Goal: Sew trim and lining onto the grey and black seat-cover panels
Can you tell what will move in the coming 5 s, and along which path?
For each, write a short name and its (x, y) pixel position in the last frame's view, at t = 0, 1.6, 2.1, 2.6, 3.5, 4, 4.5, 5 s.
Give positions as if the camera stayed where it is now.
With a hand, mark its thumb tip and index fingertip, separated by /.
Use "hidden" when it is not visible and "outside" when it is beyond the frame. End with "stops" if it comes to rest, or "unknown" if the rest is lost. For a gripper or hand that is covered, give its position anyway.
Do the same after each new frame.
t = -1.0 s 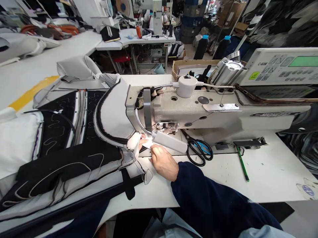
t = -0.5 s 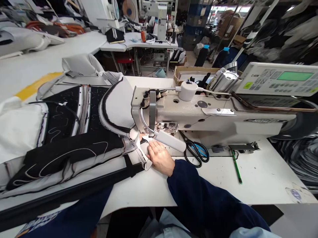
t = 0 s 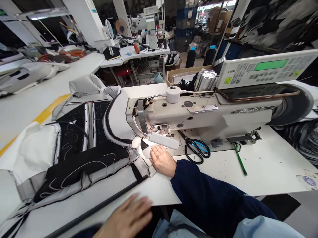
grey and black seat cover with white lining: (87, 149) outside outside (34, 205) (66, 182) (77, 168) (81, 164) (88, 160)
right hand: (150, 158)/(150, 151) outside outside/(92, 232) (122, 203)/(111, 197) (133, 176)/(134, 174) (136, 170)/(139, 171) (144, 159)/(146, 160) (149, 160)/(149, 161)

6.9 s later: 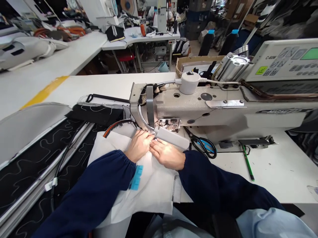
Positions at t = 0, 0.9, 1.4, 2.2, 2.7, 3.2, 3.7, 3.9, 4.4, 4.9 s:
grey and black seat cover with white lining: (82, 145) (77, 144) (53, 146) (67, 164) (74, 150) (77, 150) (80, 148) (81, 147) (70, 147) (47, 163)
left hand: (148, 137)/(152, 138) (149, 139)/(152, 141) (107, 133)/(103, 116) (112, 181)/(114, 163) (143, 140)/(142, 136) (143, 141)/(145, 143) (149, 142)/(149, 144) (152, 139)/(151, 139) (113, 119)/(113, 116) (97, 126)/(100, 128)
right hand: (155, 153)/(150, 150) (139, 161)/(138, 160) outside/(100, 221) (142, 166)/(137, 146) (139, 161)/(137, 150) (142, 160)/(143, 162) (148, 153)/(148, 156) (149, 151)/(148, 151) (151, 156)/(145, 148) (114, 148)/(94, 138)

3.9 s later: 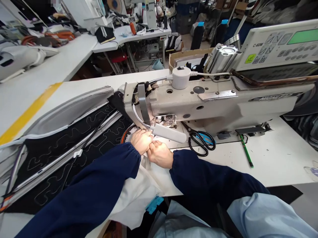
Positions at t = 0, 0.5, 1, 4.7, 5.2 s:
grey and black seat cover with white lining: (82, 152) (72, 153) (51, 171) (81, 143) (82, 142)
left hand: (151, 138)/(151, 138) (111, 122)/(111, 119) (97, 130)/(99, 132) (133, 150)/(137, 142) (135, 143)/(132, 149)
right hand: (150, 150)/(149, 150) (152, 154)/(146, 147) (114, 150)/(93, 141) unknown

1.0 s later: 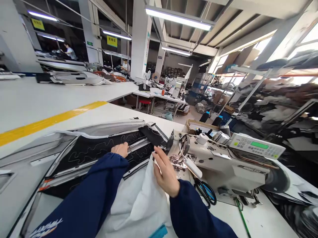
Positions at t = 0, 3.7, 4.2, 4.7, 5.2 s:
grey and black seat cover with white lining: (97, 162) (128, 150) (126, 150) (125, 158) (129, 157)
left hand: (128, 146)/(126, 148) (152, 173)/(155, 168) (153, 168)/(148, 173) (160, 173)/(153, 177) (162, 174)/(160, 173)

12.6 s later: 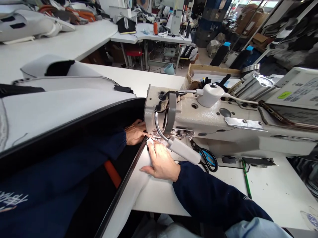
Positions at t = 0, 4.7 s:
grey and black seat cover with white lining: (82, 132) (23, 213)

